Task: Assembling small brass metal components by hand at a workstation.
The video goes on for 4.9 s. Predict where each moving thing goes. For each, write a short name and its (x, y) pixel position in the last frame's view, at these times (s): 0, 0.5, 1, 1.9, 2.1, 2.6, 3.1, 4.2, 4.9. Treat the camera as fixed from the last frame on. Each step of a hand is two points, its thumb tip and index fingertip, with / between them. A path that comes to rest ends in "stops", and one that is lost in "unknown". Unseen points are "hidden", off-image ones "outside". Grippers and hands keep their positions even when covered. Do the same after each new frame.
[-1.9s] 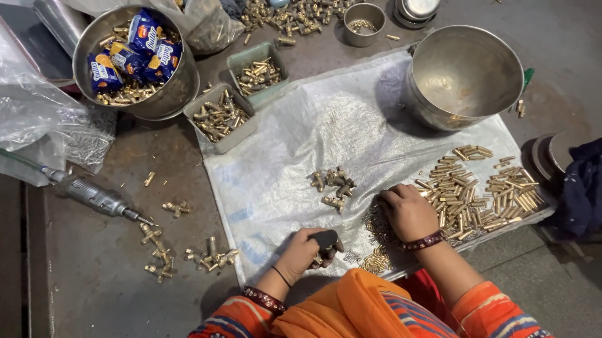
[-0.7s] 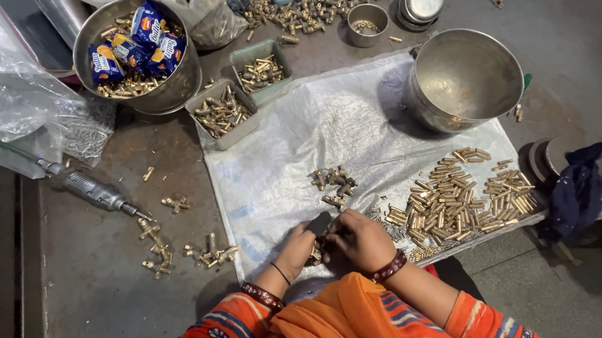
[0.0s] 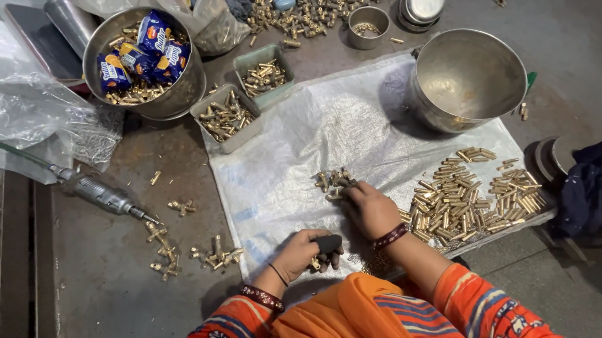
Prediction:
bunch of brass cross fittings: (318, 261) (319, 261) (305, 281) (302, 296) (302, 297) (301, 296) (301, 295) (308, 295) (327, 288)
brass cross fitting: (337, 195) (322, 232) (306, 256) (306, 267) (306, 268) (304, 267) (305, 266) (314, 267) (327, 260)
left hand: (336, 241)/(339, 252) (327, 244)/(332, 228) (313, 267)/(320, 252) (311, 278)/(326, 269) (310, 280)/(326, 270) (311, 279)/(327, 271) (310, 276)/(326, 269) (320, 279)/(327, 266) (342, 270)/(346, 262)
right hand: (345, 205)/(345, 192) (362, 214)/(360, 198) (356, 257)/(351, 242) (358, 263)/(353, 251) (356, 258)/(354, 243) (362, 248)/(357, 236) (377, 247)/(376, 235) (333, 265)/(328, 254) (344, 261)/(341, 254)

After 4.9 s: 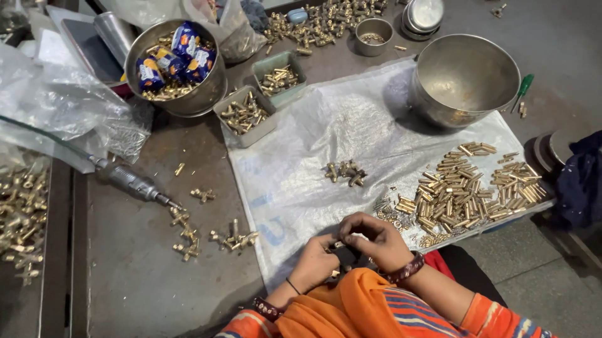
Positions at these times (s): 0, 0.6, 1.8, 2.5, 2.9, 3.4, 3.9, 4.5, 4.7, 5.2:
bunch of brass cross fittings: (335, 271) (329, 262) (325, 265) (327, 265) (324, 253) (325, 257) (325, 258) (327, 261) (327, 261) (242, 235)
left hand: (349, 254)/(352, 247) (341, 243)/(345, 242) (342, 239)/(348, 249) (337, 238)/(346, 251) (324, 225)/(337, 238) (322, 232)/(335, 233) (324, 230)/(335, 233) (327, 234)/(339, 239) (325, 235)/(336, 239) (249, 222)/(243, 208)
right hand: (349, 240)/(346, 234) (409, 208)/(410, 197) (347, 243)/(344, 231) (401, 198)/(403, 191) (353, 230)/(353, 222) (338, 240)/(338, 230) (339, 242)/(337, 234) (336, 243)/(338, 234) (336, 242)/(338, 233) (363, 243)/(367, 236)

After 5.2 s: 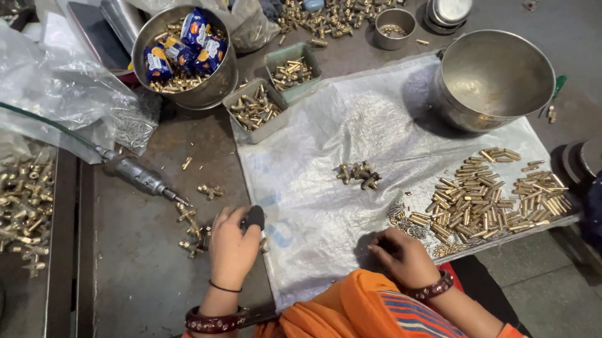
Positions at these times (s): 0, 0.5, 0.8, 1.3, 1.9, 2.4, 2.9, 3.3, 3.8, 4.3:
bunch of brass cross fittings: (246, 235) (241, 212) stops
brass cross fitting: (343, 173) (348, 169) (349, 173) (331, 233) (327, 236) (335, 244) (332, 254) (335, 260) (333, 269) (328, 265)
small brass tube: hidden hidden hidden hidden hidden hidden hidden (345, 253) (340, 264) hidden
left hand: (254, 223)/(249, 208) (342, 174)/(338, 169) (340, 180)/(338, 174) (338, 240)/(335, 230) (330, 244)/(341, 236) (342, 257)/(354, 247) (330, 269)/(348, 257) (332, 274)/(343, 256) (339, 272)/(345, 271) (326, 245)/(337, 266)
right hand: (371, 250)/(376, 242) (402, 251)/(404, 250) (396, 229)/(398, 226) (320, 157)/(310, 144) (331, 229)/(330, 222) (401, 223)/(399, 207) (436, 210)/(437, 202) (355, 250)/(350, 241) (346, 265)/(344, 253) (404, 243)/(402, 233)

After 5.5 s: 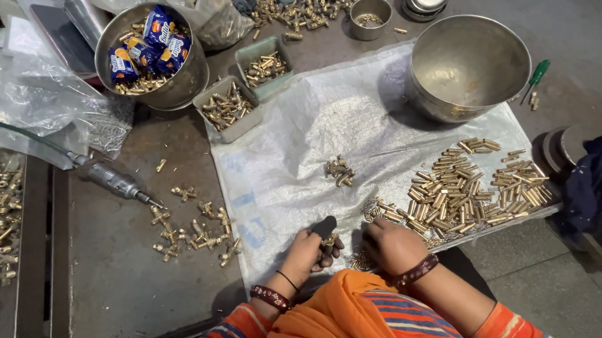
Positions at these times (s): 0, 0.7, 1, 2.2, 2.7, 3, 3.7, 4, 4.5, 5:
brass cross fitting: hidden hidden (346, 177) (350, 182) (335, 238) (336, 247) (335, 245) (328, 245) stops
left hand: (325, 230)/(336, 244) (316, 230)/(328, 239) (315, 223)/(327, 236) (343, 195)/(344, 177) (337, 248)/(335, 229) (332, 261)/(346, 244) (339, 259)/(346, 239) (342, 251)/(350, 243) (339, 247)/(346, 238) (337, 250)/(342, 244)
right hand: (370, 244)/(369, 231) (334, 243)/(333, 234) (337, 244)/(338, 234) (403, 230)/(401, 221) (368, 236)/(362, 221) (362, 233)/(366, 218) (354, 249)/(345, 240) (418, 176)/(417, 163) (397, 182)/(400, 173) (342, 233)/(340, 230)

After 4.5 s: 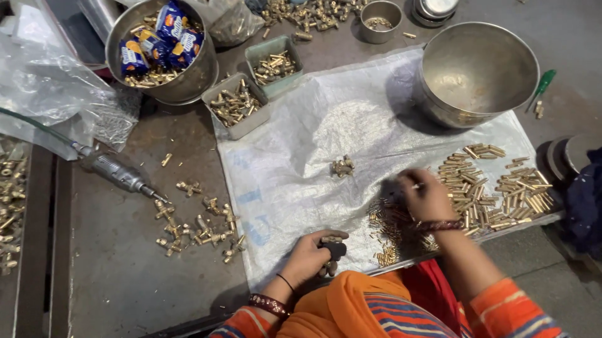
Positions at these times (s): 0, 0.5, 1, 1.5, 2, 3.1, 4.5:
brass cross fitting: (330, 240) (331, 244) (329, 249) (329, 254) (324, 252) (319, 247) (320, 266)
brass cross fitting: hidden hidden hidden hidden (338, 169) (338, 169) (323, 234)
left hand: (340, 249)/(347, 241) (337, 252)/(342, 246) (339, 258)/(344, 254) (333, 243)/(338, 253) (326, 229)/(337, 254) (315, 233)/(328, 242) (327, 243)/(335, 233)
right hand: (398, 186)/(402, 178) (343, 235)/(341, 232) (337, 240)/(345, 238) (348, 243)/(351, 230) (406, 194)/(405, 187) (330, 246)/(329, 233) (382, 194)/(386, 187)

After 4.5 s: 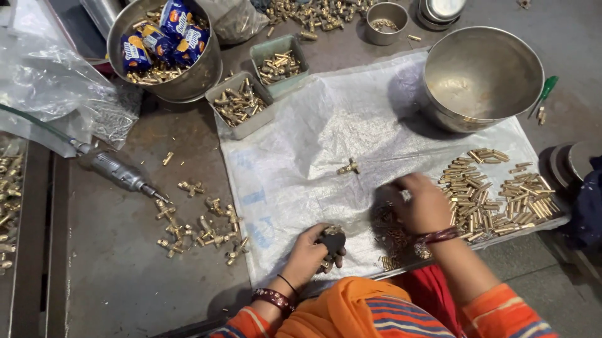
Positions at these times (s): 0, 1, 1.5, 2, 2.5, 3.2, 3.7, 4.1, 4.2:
brass cross fitting: (331, 232) (331, 242) stops
left hand: (334, 241)/(341, 231) (338, 253)/(346, 242) (338, 256)/(345, 247) (337, 247)/(346, 243) (339, 247)/(347, 247) stops
right hand: (390, 193)/(395, 186) (343, 237)/(343, 227) (337, 247)/(340, 237) (418, 189)/(420, 171) (435, 190)/(433, 178) (442, 184)/(438, 175) (431, 189)/(428, 177) stops

